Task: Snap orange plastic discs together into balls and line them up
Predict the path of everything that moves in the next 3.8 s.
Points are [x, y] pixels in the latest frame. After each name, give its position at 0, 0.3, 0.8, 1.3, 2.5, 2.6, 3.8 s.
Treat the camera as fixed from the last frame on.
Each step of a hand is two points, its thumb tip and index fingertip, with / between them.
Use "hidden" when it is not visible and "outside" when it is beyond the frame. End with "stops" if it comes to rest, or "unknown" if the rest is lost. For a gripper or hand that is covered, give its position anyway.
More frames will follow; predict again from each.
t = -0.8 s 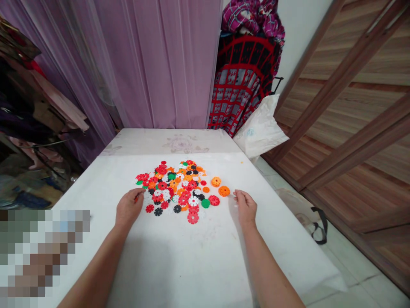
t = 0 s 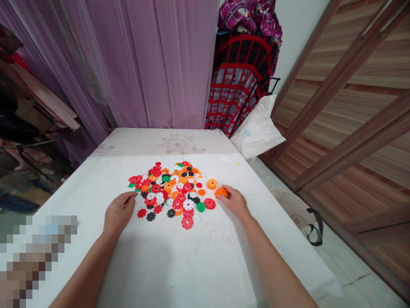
dark orange disc stack: [222, 192] [224, 189] [231, 187] [228, 203] stops
left hand: [132, 197]/[136, 194] [133, 197]/[137, 195] [187, 198]/[192, 196] [165, 191]/[166, 188] [140, 196]/[143, 190] stops
right hand: [220, 195]/[221, 187] [223, 192]/[223, 187] [229, 190]/[229, 185] [225, 206]/[223, 198] [217, 186]/[219, 176] [216, 185]/[217, 175] [227, 205]/[227, 196]

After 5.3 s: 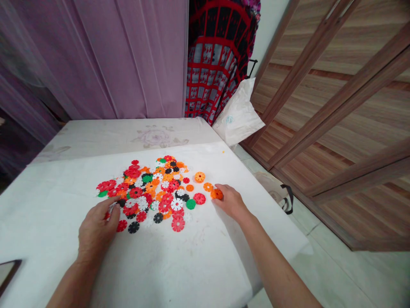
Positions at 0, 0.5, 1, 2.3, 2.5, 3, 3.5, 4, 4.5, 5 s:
dark orange disc stack: [217, 194] [218, 190] [210, 185] hidden hidden hidden [212, 189] stops
right hand: [215, 199]/[214, 187] [214, 194]/[214, 181] [208, 191]/[207, 175] [198, 180]/[194, 172] [198, 180]/[196, 172] [198, 183]/[196, 170] [199, 181]/[196, 169] [198, 177]/[197, 166] [196, 173]/[198, 165] [197, 176]/[200, 164]

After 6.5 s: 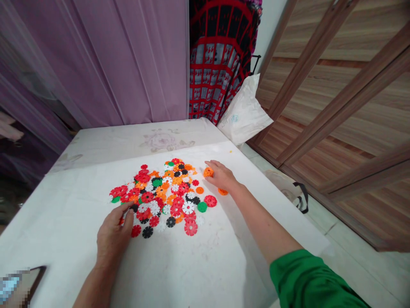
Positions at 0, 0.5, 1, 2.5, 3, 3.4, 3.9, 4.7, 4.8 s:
light orange disc stack: [208, 173] [208, 173] [213, 172] [218, 175] stops
right hand: [208, 178]/[205, 163] [210, 177]/[203, 170] [213, 176]/[208, 169] [218, 179]/[215, 174] [218, 179]/[214, 173] [217, 181]/[215, 169] [219, 175]/[218, 169] [218, 178]/[216, 169] [217, 179]/[215, 170]

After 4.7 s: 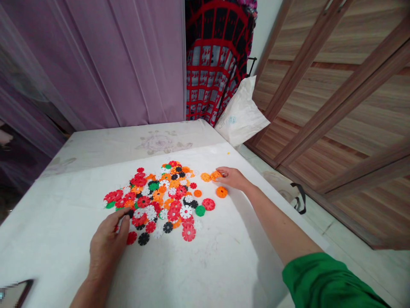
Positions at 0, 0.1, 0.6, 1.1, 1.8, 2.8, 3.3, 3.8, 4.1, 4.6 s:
light orange disc stack: [216, 175] [216, 176] [215, 176] [217, 176] [216, 176] [205, 175] [207, 176] stops
right hand: [216, 180]/[214, 171] [215, 182]/[213, 172] [215, 182]/[211, 173] [216, 180]/[214, 173] [215, 182]/[213, 174] [205, 181]/[203, 172] [207, 183]/[204, 176] [211, 186]/[205, 171] [211, 184]/[206, 175] [208, 186]/[205, 172]

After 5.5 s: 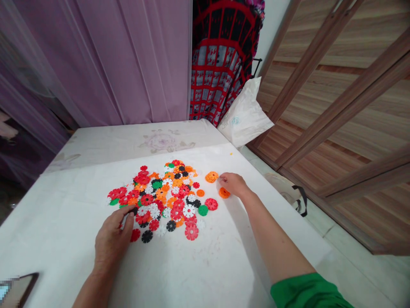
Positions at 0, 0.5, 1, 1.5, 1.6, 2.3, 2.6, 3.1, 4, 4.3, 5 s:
light orange flower disc: hidden hidden hidden hidden hidden hidden [163, 194] [150, 192] [203, 194] [189, 196] [200, 197]
left hand: [131, 215]/[134, 209] [132, 216]/[134, 209] [129, 216]/[133, 209] [132, 214]/[137, 209] [132, 214]/[138, 209] [144, 206]/[145, 203] [165, 197]/[158, 193] [153, 195]/[149, 188] [204, 198]/[205, 190] [188, 199]/[190, 192] [198, 200]/[200, 191]
right hand: [221, 182]/[219, 180] [218, 181]/[217, 184] [220, 190]/[212, 189] [210, 199]/[203, 198] [209, 200]/[202, 199] [211, 204]/[204, 202] [213, 202]/[206, 201] [215, 200]/[209, 199] [223, 196]/[218, 195] stops

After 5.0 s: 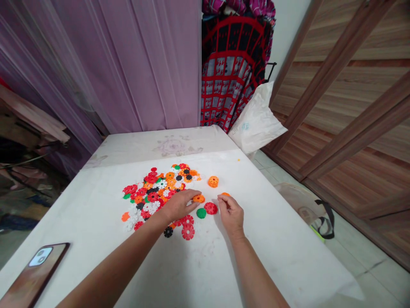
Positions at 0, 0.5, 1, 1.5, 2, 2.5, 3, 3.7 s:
light orange flower disc: [199, 198] [201, 195] [203, 190] stops
light orange flower disc: [170, 176] [170, 176] [170, 176] [170, 176] [171, 178] [171, 180] [202, 186] [202, 189]
left hand: [198, 201]/[201, 193] [200, 200]/[203, 192] [204, 195]/[203, 188] [161, 183]/[164, 181] [172, 184]/[175, 177] [172, 181]/[172, 176] [199, 183]/[199, 186] [198, 187]/[199, 187]
right hand: [221, 199]/[216, 197] [221, 199]/[216, 197] [221, 199]/[217, 197] [219, 200]/[214, 200] [217, 200]/[214, 200] [217, 200]/[215, 200] [220, 200]/[216, 199] [214, 206]/[208, 206]

